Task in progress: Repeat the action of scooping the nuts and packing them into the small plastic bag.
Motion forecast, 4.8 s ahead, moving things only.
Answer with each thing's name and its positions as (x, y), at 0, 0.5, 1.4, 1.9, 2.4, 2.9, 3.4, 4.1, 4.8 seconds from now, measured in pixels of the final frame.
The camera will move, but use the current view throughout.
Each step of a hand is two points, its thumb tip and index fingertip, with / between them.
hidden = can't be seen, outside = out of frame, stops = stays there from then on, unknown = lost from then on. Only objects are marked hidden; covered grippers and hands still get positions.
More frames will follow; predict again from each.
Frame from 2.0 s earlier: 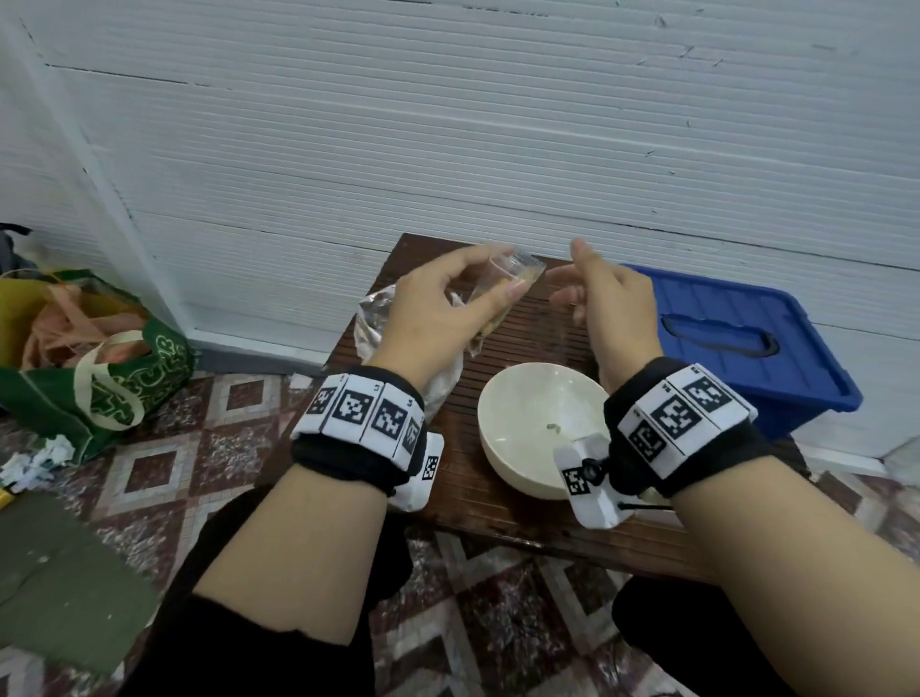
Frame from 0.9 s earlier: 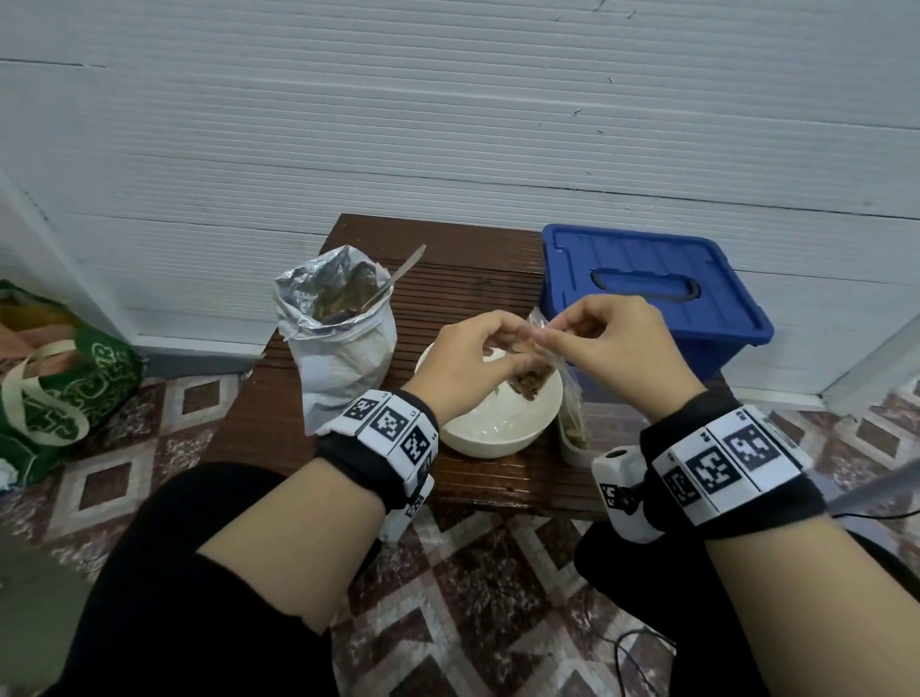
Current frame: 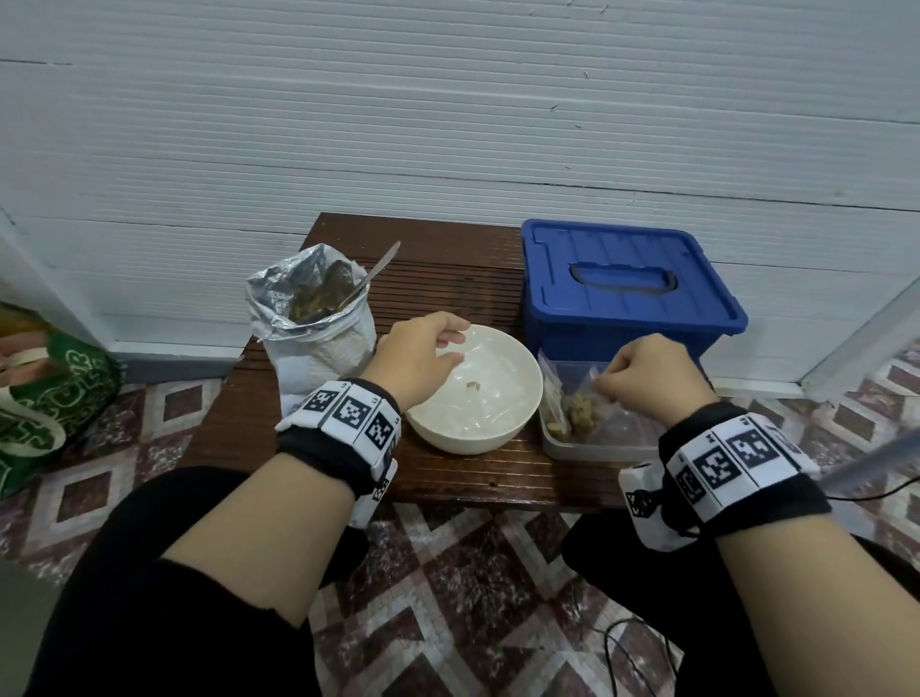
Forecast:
small clear zip bag: hidden hidden (489, 357) (484, 337) (495, 363) (493, 351) stops
left hand: (460, 355)/(466, 325) (467, 361)/(466, 337) (480, 348)/(486, 336) (463, 325)/(467, 312) (497, 356)/(493, 351) (486, 334)/(493, 338) (482, 332)/(492, 333) (504, 361)/(509, 314) (514, 389)/(510, 338)
right hand: (597, 382)/(605, 398) (565, 379)/(590, 401) (540, 354)/(547, 359) (513, 353)/(513, 362) (502, 348)/(513, 335) (500, 357)/(505, 343) (501, 339)/(500, 348) (508, 347)/(508, 360) (485, 341)/(482, 346)

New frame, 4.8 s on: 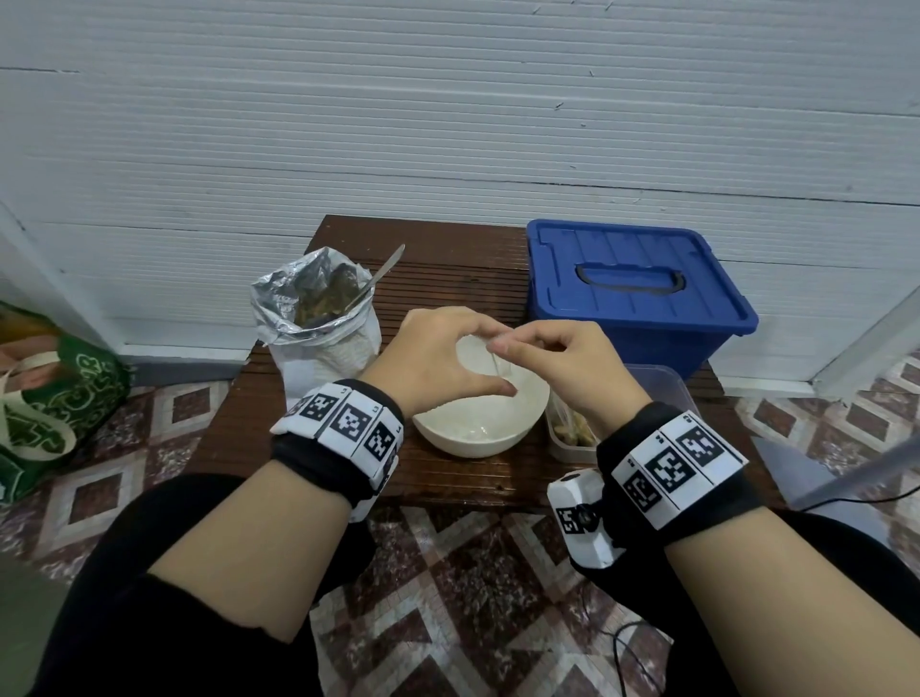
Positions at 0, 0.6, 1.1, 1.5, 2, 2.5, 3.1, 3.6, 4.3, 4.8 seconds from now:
small clear zip bag: (497, 359) (487, 341) (393, 255) (243, 238) (257, 262) (260, 261) (270, 271) (294, 272) (270, 235) (260, 237)
metal spoon: (372, 280) (372, 280) (363, 285) (355, 289) (328, 280) (368, 289) (381, 230) (356, 220) (322, 158) (336, 259)
left hand: (520, 393)/(516, 341) (515, 375)/(497, 331) (432, 266)/(404, 236) (278, 218)/(248, 212) (295, 255)/(270, 252) (295, 252)/(270, 249) (315, 277)/(279, 245) (336, 279)/(311, 248) (314, 235)/(290, 235) (305, 247)/(283, 221)
right hand: (491, 345)/(488, 350) (513, 333)/(507, 349) (467, 296)/(464, 302) (369, 246)/(370, 264) (338, 255)/(339, 268) (406, 236)/(385, 263) (452, 161)/(424, 187) (403, 152)/(380, 188) (368, 92)/(345, 115) (345, 209)/(335, 224)

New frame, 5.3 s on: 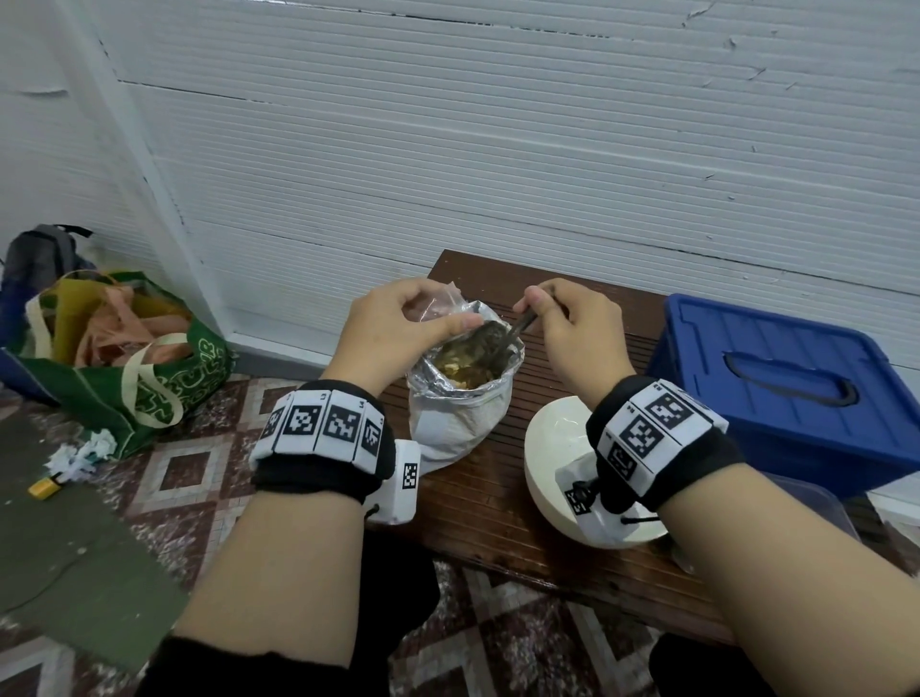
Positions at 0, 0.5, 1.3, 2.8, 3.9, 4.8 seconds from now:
small clear zip bag: (440, 305) (439, 307) (445, 326) (431, 305) (428, 304) (439, 317)
metal spoon: (513, 332) (512, 348) (546, 296) (547, 285) (510, 340) (556, 286)
left hand: (487, 321)/(463, 303) (489, 324)/(465, 303) (481, 352)/(460, 313) (466, 306)/(442, 305) (469, 305)/(445, 313) (476, 331)/(453, 310)
right hand: (533, 292)/(516, 316) (553, 299)/(529, 320) (627, 237)/(590, 254) (637, 235)/(607, 249) (532, 303)/(514, 326) (648, 225)/(612, 243)

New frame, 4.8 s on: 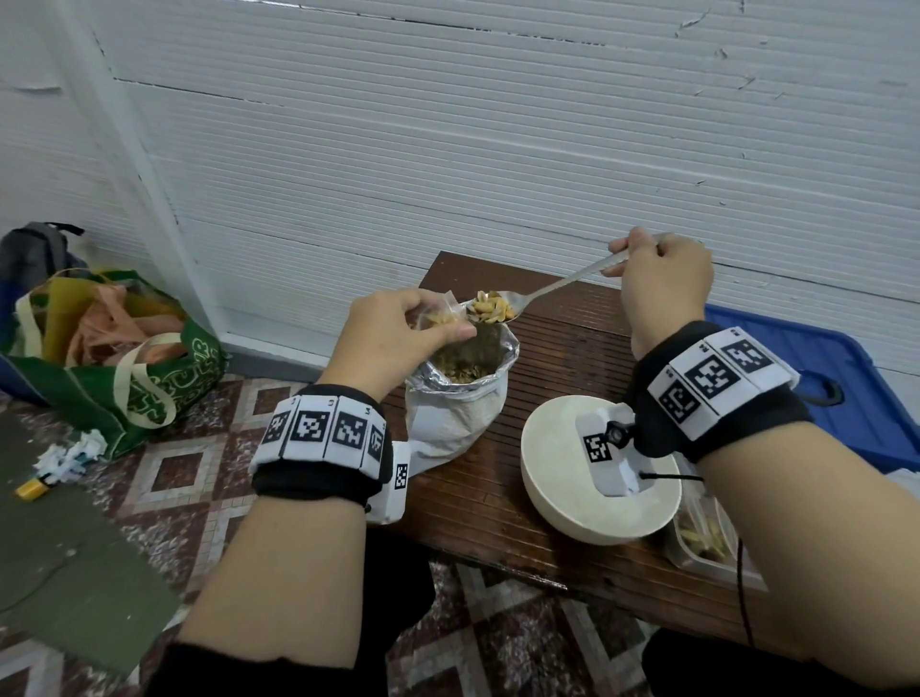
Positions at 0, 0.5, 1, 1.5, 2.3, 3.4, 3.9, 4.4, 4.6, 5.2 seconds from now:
small clear zip bag: (438, 316) (448, 320) (441, 305) (469, 285) (708, 386) (791, 509) (835, 517) (788, 547) (789, 549) (811, 573)
metal spoon: (553, 286) (518, 281) (558, 259) (513, 341) (557, 347) stops
left hand: (475, 330)/(452, 309) (489, 341)/(459, 298) (473, 313)/(448, 294) (493, 286)/(478, 261) (651, 365)/(652, 335) (679, 456)/(673, 434) (612, 405)/(598, 396) (615, 483)/(595, 434) (628, 513)/(601, 445) (620, 527)/(614, 465)
right hand: (643, 227)/(608, 244) (583, 220)/(551, 242) (645, 197)/(611, 217) (537, 301)/(522, 323) (655, 328)/(648, 359) (684, 432)/(685, 436) (758, 452)/(761, 467) (711, 474)/(715, 481) (722, 485)/(723, 483) (719, 452)/(725, 464)

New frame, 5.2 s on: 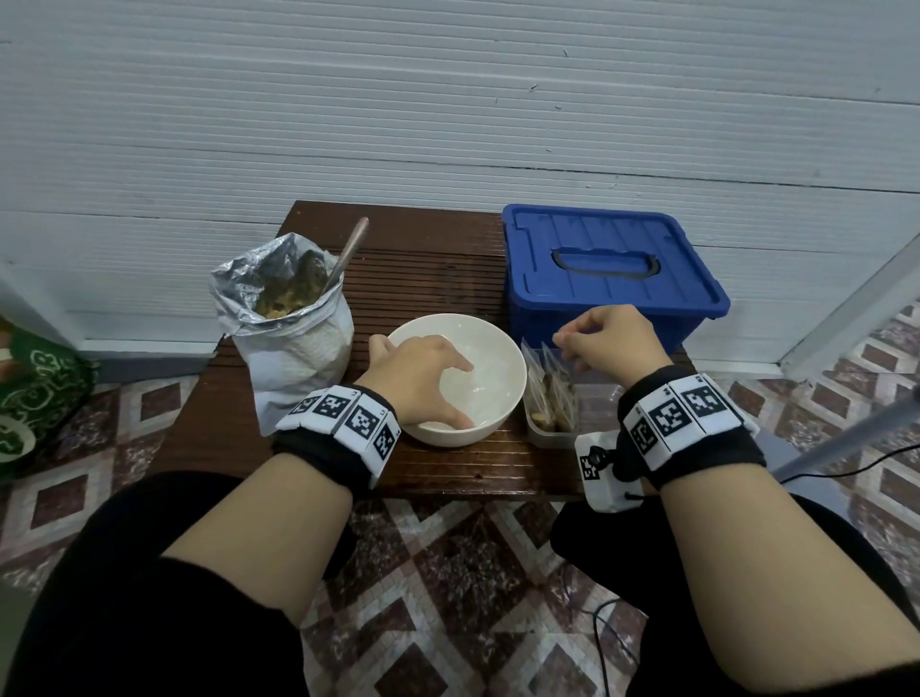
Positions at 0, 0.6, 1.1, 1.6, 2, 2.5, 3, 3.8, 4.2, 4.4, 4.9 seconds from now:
small clear zip bag: hidden (456, 377) (475, 366) (486, 334) (484, 340) (483, 341) (487, 328) (480, 330) (474, 331) (479, 328) (475, 340)
left hand: (480, 424)/(474, 371) (471, 357)/(465, 362) (470, 346)/(473, 348) (490, 353)/(482, 326) (492, 361)/(488, 340) (482, 340)/(481, 344) (481, 344)/(481, 340) (492, 377)/(485, 315) (488, 371)/(477, 315) (503, 377)/(485, 312) (481, 362)/(473, 329)
right hand: (554, 335)/(558, 344) (543, 329)/(543, 334) (498, 357)/(495, 355) (506, 334)/(503, 338) (493, 322)/(492, 329) (490, 338)/(495, 320) (486, 336)/(503, 311) (492, 327)/(496, 331) (482, 328)/(477, 338) (485, 320)/(476, 333) (484, 338)/(473, 346)

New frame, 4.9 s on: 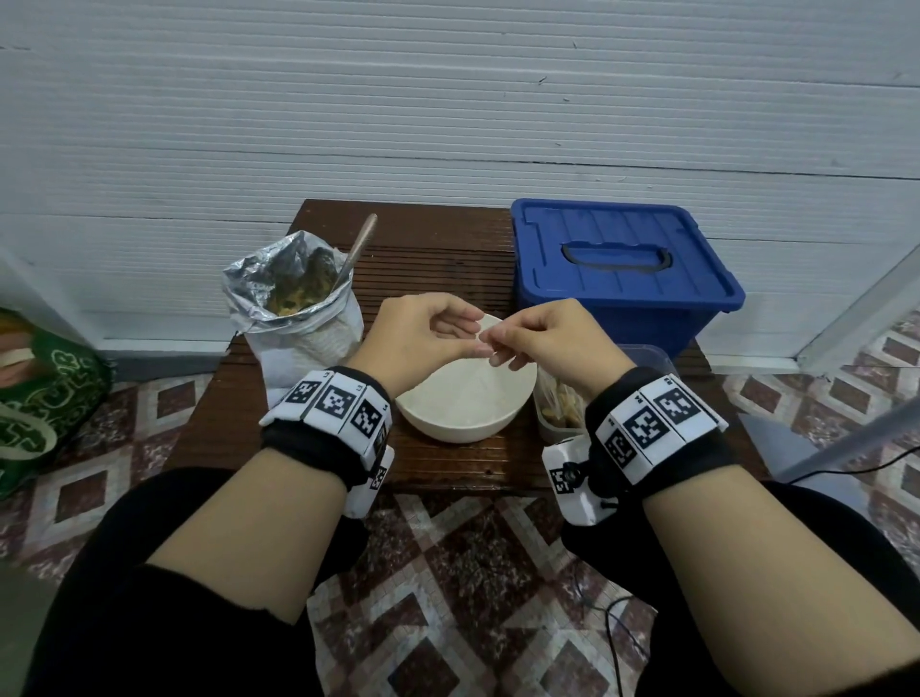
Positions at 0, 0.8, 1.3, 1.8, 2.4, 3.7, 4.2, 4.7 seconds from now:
small clear zip bag: (484, 336) (470, 335) (468, 319) (439, 278) (215, 179) (230, 256) (234, 253) (251, 253)
metal spoon: (354, 253) (354, 253) (354, 253) (354, 253) (333, 259) (329, 271) (339, 273) (357, 274)
silver foil bag of nuts: (296, 315) (296, 315) (296, 315) (296, 315) (296, 315) (294, 319) (299, 320) (320, 328)
left hand: (491, 358)/(482, 325) (485, 365)/(476, 312) (494, 348)/(468, 296) (468, 295)/(441, 253) (252, 180)/(209, 151) (263, 229)/(251, 235) (261, 222)/(259, 237) (271, 230)/(274, 238)
right hand: (493, 334)/(483, 342) (498, 331)/(482, 329) (481, 328)/(477, 337) (523, 255)/(495, 279) (343, 216)/(349, 230) (346, 251)/(365, 285) (347, 273)/(339, 270) (368, 275)/(361, 270)

